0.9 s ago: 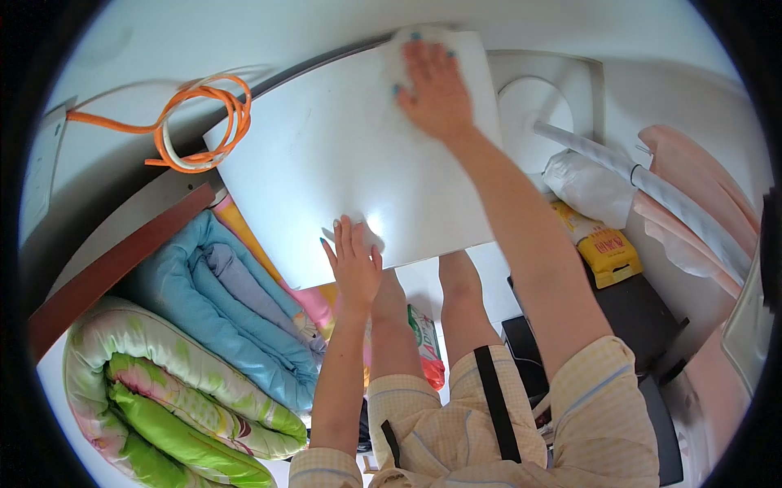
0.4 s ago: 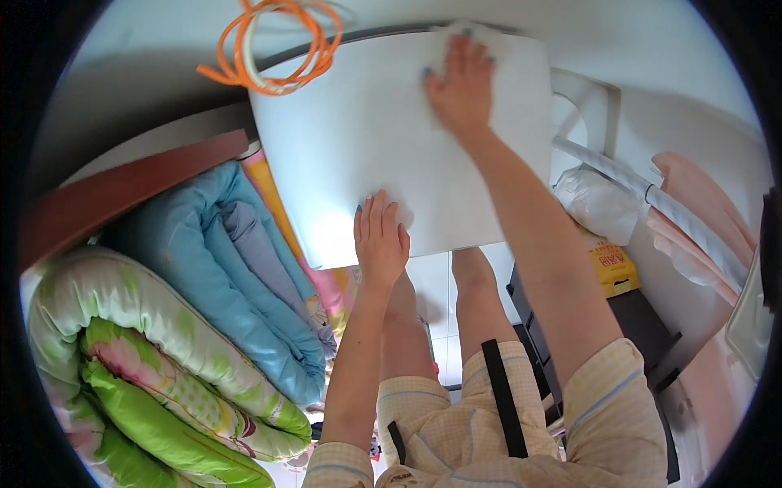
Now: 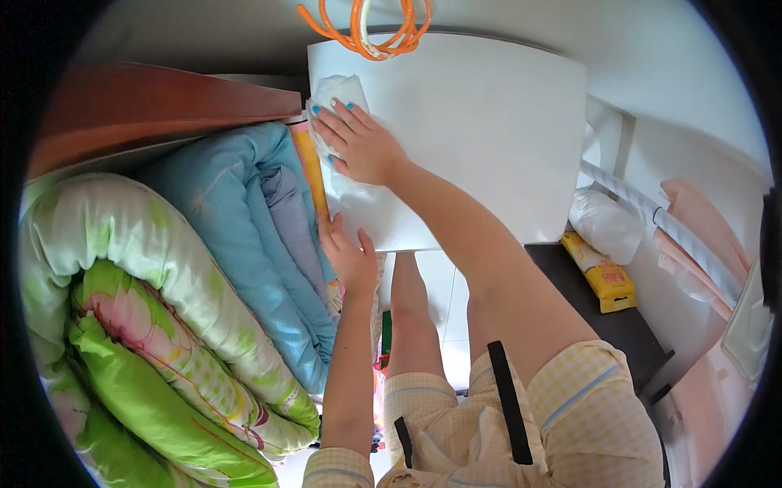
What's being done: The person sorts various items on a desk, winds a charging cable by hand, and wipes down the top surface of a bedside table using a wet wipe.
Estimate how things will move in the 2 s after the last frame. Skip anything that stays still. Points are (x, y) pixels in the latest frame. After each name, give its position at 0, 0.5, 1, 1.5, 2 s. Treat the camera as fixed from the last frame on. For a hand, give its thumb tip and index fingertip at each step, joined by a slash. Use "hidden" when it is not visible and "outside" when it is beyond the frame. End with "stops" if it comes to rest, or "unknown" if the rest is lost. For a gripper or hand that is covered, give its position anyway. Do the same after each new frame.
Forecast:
white wet wipe: (338, 107) (534, 95) (347, 62) (338, 131) (317, 78)
right hand: (332, 159)/(318, 119) (515, 101)/(541, 76) (341, 82)/(347, 44) (341, 176)/(323, 139) (313, 103)/(306, 66)

